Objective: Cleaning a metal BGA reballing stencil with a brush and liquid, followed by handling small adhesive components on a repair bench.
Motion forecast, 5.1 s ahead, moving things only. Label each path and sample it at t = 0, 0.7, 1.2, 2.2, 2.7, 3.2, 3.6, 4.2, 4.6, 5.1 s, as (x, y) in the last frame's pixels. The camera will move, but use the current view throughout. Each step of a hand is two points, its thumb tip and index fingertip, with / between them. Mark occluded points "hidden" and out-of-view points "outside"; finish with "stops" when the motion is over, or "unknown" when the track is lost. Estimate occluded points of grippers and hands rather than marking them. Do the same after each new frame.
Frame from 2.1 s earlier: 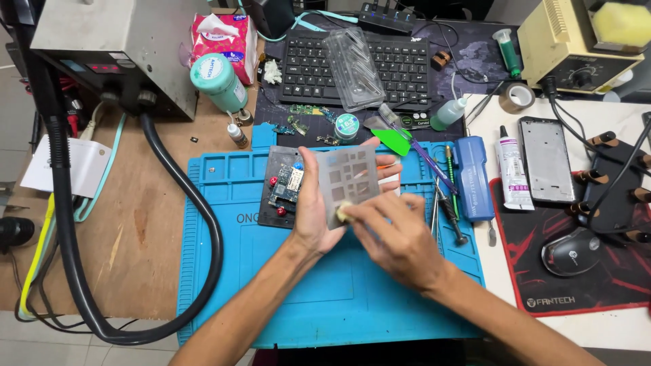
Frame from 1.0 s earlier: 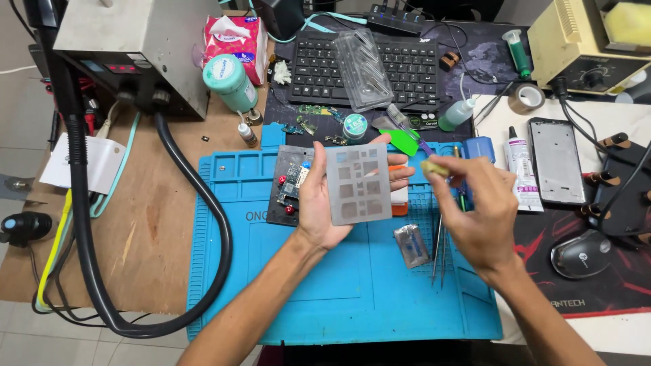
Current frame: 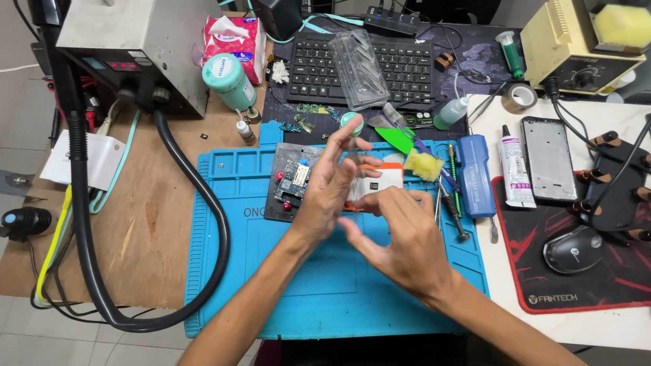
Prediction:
metal BGA reballing stencil: (351, 175) (363, 144) (384, 156) (392, 171) (382, 154) (408, 136) (341, 103) (351, 112) (395, 156) (383, 150)
left hand: (348, 162)/(360, 119) (356, 154)/(354, 162) (362, 160)/(358, 167) (369, 165)/(364, 163) (357, 155)/(348, 160) (290, 129)/(367, 131) (319, 133)/(348, 124) (321, 136)/(348, 124) (368, 164)/(359, 157) (360, 160)/(354, 167)
right hand: (343, 221)/(361, 210) (386, 196)/(471, 112) (396, 177)/(453, 104) (422, 170)/(416, 154) (408, 183)/(463, 104) (427, 150)/(425, 138) (385, 207)/(409, 160) (407, 176)/(388, 146) (399, 175)/(395, 166) (411, 172)/(476, 103)

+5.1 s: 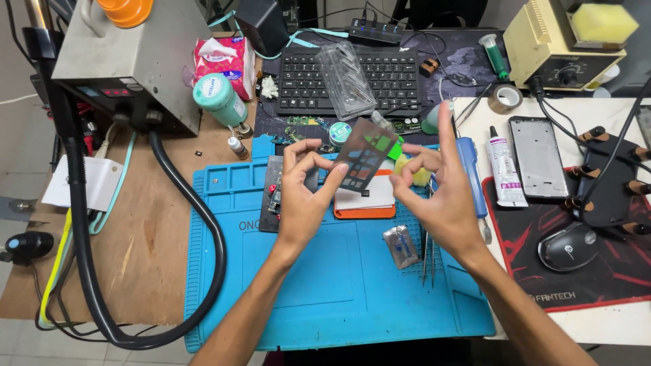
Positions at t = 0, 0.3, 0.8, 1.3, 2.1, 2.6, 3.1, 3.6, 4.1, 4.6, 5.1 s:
metal BGA reballing stencil: (364, 156) (365, 149) (393, 155) (369, 149) (375, 154) (380, 156) (376, 154) (371, 176) (377, 178) stops
left hand: (342, 166)/(338, 173) (343, 166)/(340, 174) (335, 169)/(330, 137) (345, 171)/(336, 180) (346, 174)/(346, 176) (351, 179)/(341, 187) (345, 172)/(342, 178) (348, 173)/(336, 188) stops
right hand: (391, 175)/(448, 105) (389, 180)/(441, 107) (408, 164)/(403, 142) (421, 165)/(445, 115) (410, 175)/(409, 145) (412, 176)/(414, 165) (408, 181)/(416, 163) (353, 242)/(387, 158) (398, 175)/(415, 116) (448, 176)/(427, 148) (400, 181)/(487, 95)

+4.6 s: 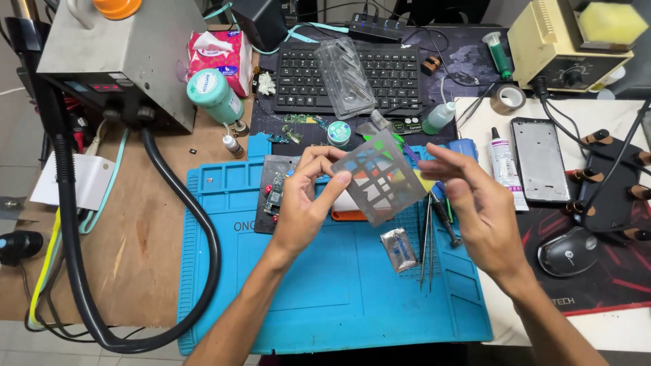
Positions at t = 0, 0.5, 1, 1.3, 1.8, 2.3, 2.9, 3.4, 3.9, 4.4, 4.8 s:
metal BGA reballing stencil: (378, 177) (380, 177) (386, 197) (390, 163) (375, 159) (386, 173) (403, 153) (393, 152) (372, 185) (375, 189) (379, 207)
left hand: (348, 174)/(338, 189) (350, 174)/(338, 188) (357, 184)/(343, 198) (346, 173)/(350, 185) (352, 181)/(341, 191) (360, 193)/(348, 200) (349, 180)/(351, 147) (354, 174)/(349, 188) (366, 196)/(367, 194) (366, 193)/(367, 194) (374, 209)/(376, 207)
right hand: (452, 179)/(430, 148) (401, 182)/(494, 95) (406, 176)/(399, 137) (416, 167)/(417, 144) (426, 164)/(464, 95) (414, 161)/(492, 77) (436, 159)/(439, 121) (424, 165)/(431, 136) (390, 191)/(457, 95) (382, 192)/(448, 99) (383, 215)/(411, 108)

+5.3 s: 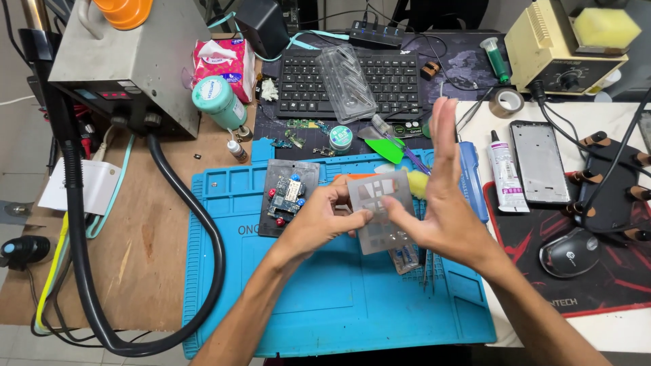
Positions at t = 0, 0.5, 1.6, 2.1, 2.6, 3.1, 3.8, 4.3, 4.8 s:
metal BGA reballing stencil: (384, 211) (391, 210) (399, 207) (398, 215) (381, 213) (375, 202) (363, 205) (308, 188) (282, 170)
left hand: (374, 212)/(380, 205) (376, 209)/(383, 193) (359, 175)/(365, 199) (372, 192)/(366, 209) (357, 183)/(354, 198) (348, 177)/(348, 193) (345, 171)/(345, 189) (287, 155)/(285, 177) (251, 150)/(247, 170)
right hand: (383, 199)/(448, 109) (402, 180)/(393, 179) (407, 174)/(401, 166) (378, 185)/(388, 191) (398, 175)/(384, 173) (420, 147)/(418, 172) (386, 167)/(384, 174) (352, 139)/(358, 155) (403, 96)/(408, 104)

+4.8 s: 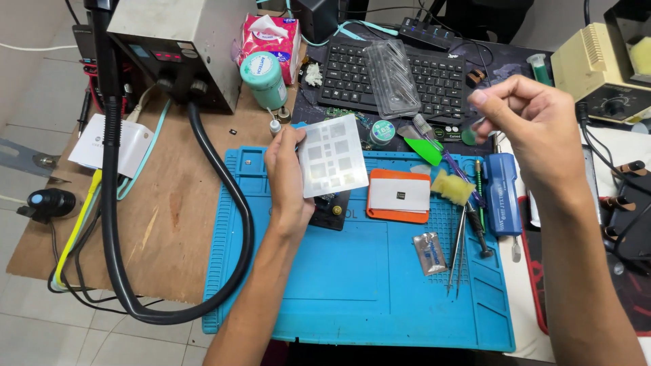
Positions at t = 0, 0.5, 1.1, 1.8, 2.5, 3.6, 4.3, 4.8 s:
metal BGA reballing stencil: (331, 156) (317, 142) (289, 111) (296, 113) (296, 111) (390, 142) (384, 129) (385, 125)
white tissue sheet: (267, 27) (267, 27) (267, 27) (265, 28) (334, 86) (393, 176) (393, 165) (396, 162)
left hand: (302, 131)/(297, 151) (281, 126)/(274, 153) (254, 103)/(262, 127) (263, 115)/(270, 135) (294, 113)/(301, 124) (369, 143)/(370, 147) (356, 137)/(356, 146) (362, 138)/(359, 146)
right hand: (473, 96)/(475, 104) (388, 100)/(386, 109) (290, 31)/(288, 39) (264, 17)/(270, 15) (336, 153)/(338, 145) (404, 147)/(413, 118) (404, 124)/(429, 103) (401, 128)/(414, 149)

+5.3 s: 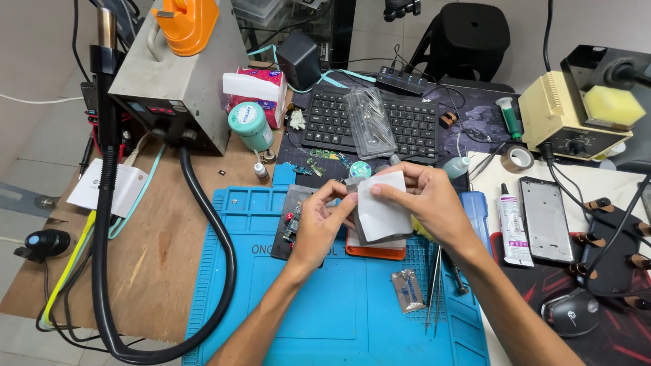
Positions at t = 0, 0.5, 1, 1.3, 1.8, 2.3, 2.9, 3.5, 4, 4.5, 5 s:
metal BGA reballing stencil: (372, 208) (367, 212) (356, 213) (356, 215) (351, 216) (348, 201) (367, 216) (352, 212) (366, 201) (356, 201) (348, 194)
white tissue sheet: (384, 207) (371, 213) (368, 209) (370, 207) (370, 207) (365, 191) (368, 195) (365, 213) (373, 215) (368, 214) (363, 211)
left hand: (357, 195)/(356, 200) (383, 218)/(374, 194) (359, 201)/(353, 201) (365, 197)/(367, 199) (361, 200)/(362, 199) (353, 188)/(349, 177) (357, 199)/(371, 187) (345, 194)/(338, 182) (365, 211)/(349, 193) (360, 202)/(352, 199) (358, 198)/(351, 188)
right hand: (371, 191)/(373, 180) (364, 194)/(362, 185) (362, 193)/(362, 186) (373, 188)/(373, 194) (371, 188)/(368, 189) (353, 197)/(356, 186) (360, 191)/(368, 185) (367, 206)/(371, 195) (370, 195)/(373, 162) (388, 185)/(368, 168) (364, 209)/(373, 207)

